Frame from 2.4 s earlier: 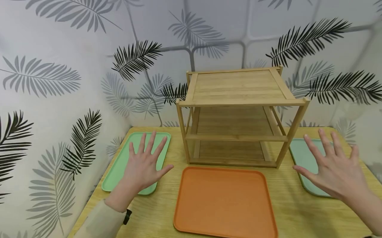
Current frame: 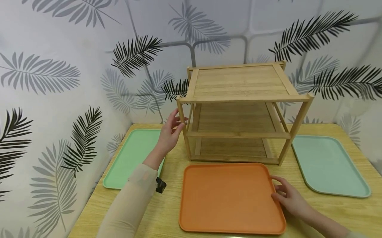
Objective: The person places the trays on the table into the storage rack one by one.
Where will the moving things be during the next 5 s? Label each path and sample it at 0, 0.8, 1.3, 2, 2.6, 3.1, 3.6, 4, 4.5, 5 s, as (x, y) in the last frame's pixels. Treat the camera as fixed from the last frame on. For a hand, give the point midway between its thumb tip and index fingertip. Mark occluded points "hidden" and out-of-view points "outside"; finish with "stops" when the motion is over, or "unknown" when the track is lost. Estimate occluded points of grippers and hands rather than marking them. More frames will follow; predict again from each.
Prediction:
orange tray: (230, 197) (252, 182) (260, 163) (265, 107) (259, 85) (254, 88) (254, 89) (254, 88) (247, 83) (243, 79)
right hand: (263, 179) (296, 166) (314, 147) (325, 95) (310, 69) (296, 78) (313, 82) (312, 100) (299, 101) (288, 95)

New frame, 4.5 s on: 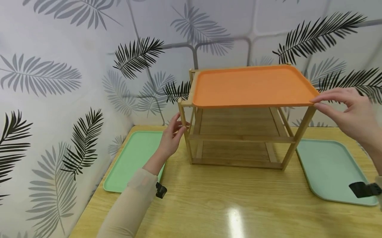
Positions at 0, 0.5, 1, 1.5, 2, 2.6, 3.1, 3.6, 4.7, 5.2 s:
orange tray: (251, 85) (246, 81) (244, 80) stops
pale blue-green tray: (333, 170) (333, 170) (333, 170) (333, 170) (333, 170) (331, 178) (318, 199) (306, 210) (298, 204) (292, 199)
right hand: (305, 104) (293, 98) (290, 95) (321, 132) (308, 182) (296, 196) (266, 198) (252, 194) (311, 175) (312, 176)

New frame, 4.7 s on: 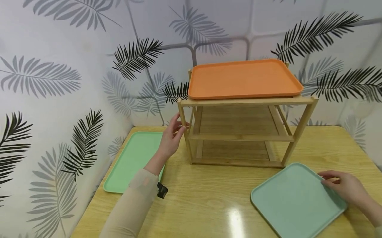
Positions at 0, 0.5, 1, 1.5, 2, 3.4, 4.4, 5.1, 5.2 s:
pale blue-green tray: (298, 201) (292, 195) (284, 194) (261, 162) (245, 139) (238, 130) (238, 118) stops
right hand: (310, 173) (311, 174) (309, 173) (298, 156) (279, 136) (262, 146) (261, 132) (281, 129) (294, 121)

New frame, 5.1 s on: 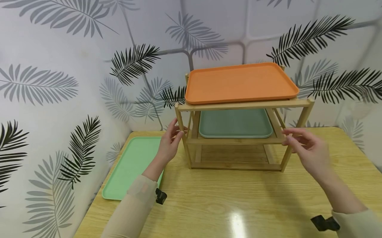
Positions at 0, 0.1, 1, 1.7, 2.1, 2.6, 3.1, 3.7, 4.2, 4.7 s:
light green tray: (137, 167) (137, 167) (137, 167) (137, 167) (140, 166) (143, 171) (160, 185) (169, 193) stops
left hand: (182, 124) (182, 124) (182, 124) (162, 177) (158, 190) (164, 197) (190, 209) (209, 205) (185, 182) (159, 159)
right hand: (278, 132) (291, 124) (294, 114) stops

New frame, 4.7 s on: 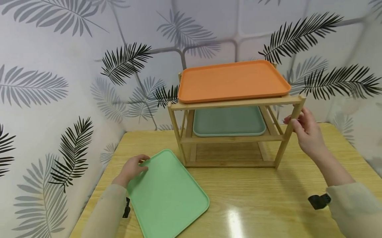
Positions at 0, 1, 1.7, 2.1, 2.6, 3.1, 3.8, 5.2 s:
light green tray: (166, 192) (187, 203) (193, 205) (202, 201) (224, 196) (232, 172) (232, 157) (232, 155)
left hand: (154, 159) (154, 179) (155, 186) (159, 187) (175, 184) (190, 172) (193, 162) (200, 178)

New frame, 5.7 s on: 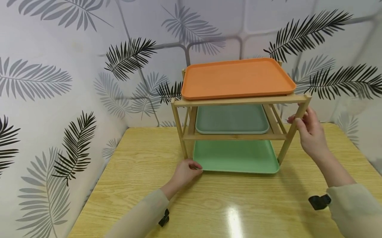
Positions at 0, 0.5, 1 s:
left hand: (202, 166) (204, 160) (205, 157)

